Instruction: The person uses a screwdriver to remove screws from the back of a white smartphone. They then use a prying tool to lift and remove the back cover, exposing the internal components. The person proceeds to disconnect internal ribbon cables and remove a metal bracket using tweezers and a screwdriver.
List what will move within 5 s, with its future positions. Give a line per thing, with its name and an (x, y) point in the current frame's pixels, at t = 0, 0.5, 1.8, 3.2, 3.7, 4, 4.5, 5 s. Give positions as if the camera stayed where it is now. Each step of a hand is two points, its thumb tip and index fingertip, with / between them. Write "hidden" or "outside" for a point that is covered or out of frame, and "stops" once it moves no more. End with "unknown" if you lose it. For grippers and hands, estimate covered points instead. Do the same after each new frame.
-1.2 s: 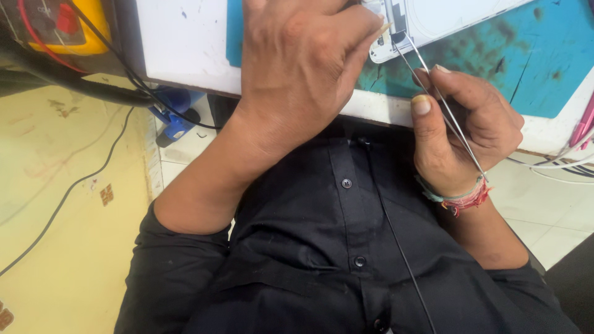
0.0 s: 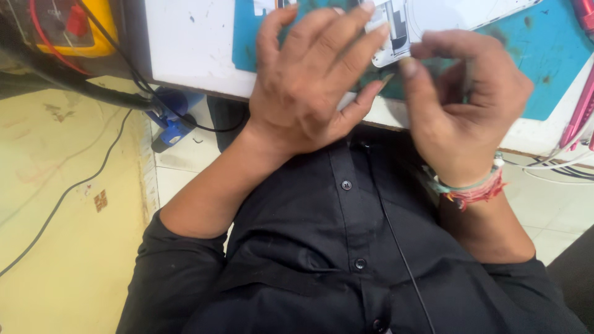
metal tweezers: hidden (409, 65) (542, 103) (448, 102) (409, 81) (401, 75) (405, 75) (402, 69)
white smartphone: (441, 17) (447, 7) (449, 15) (464, 28) (461, 29) (462, 28) (462, 23) (464, 22)
left hand: (363, 85)/(376, 26) (374, 66)/outside (383, 89)/outside (370, 75)/(373, 51) (369, 71)/(373, 49) (369, 68)/(370, 53) (369, 66)/(374, 45) (369, 63)/(374, 43)
right hand: (410, 58)/(431, 47) (400, 51)/(410, 44) (503, 67)/(515, 70) (423, 88)/(423, 77) (413, 88)/(410, 87) (414, 91)/(404, 84) (414, 85)/(408, 81) (410, 86)/(405, 80)

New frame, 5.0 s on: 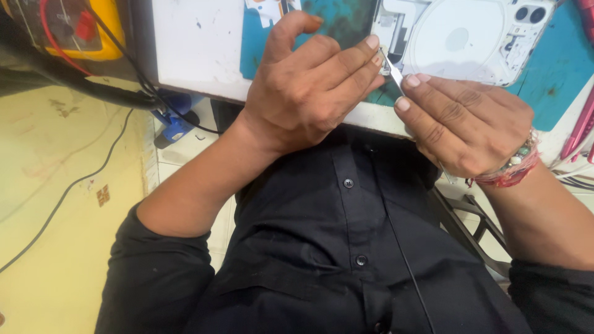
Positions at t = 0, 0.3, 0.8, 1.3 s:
metal tweezers: (399, 83) (397, 81) (441, 86) (488, 91)
white smartphone: (459, 39) (458, 41) (442, 47) (446, 45)
right hand: (407, 100)/(401, 94) (407, 98)/(401, 91) (460, 70)/(451, 56) (468, 77)/(482, 57)

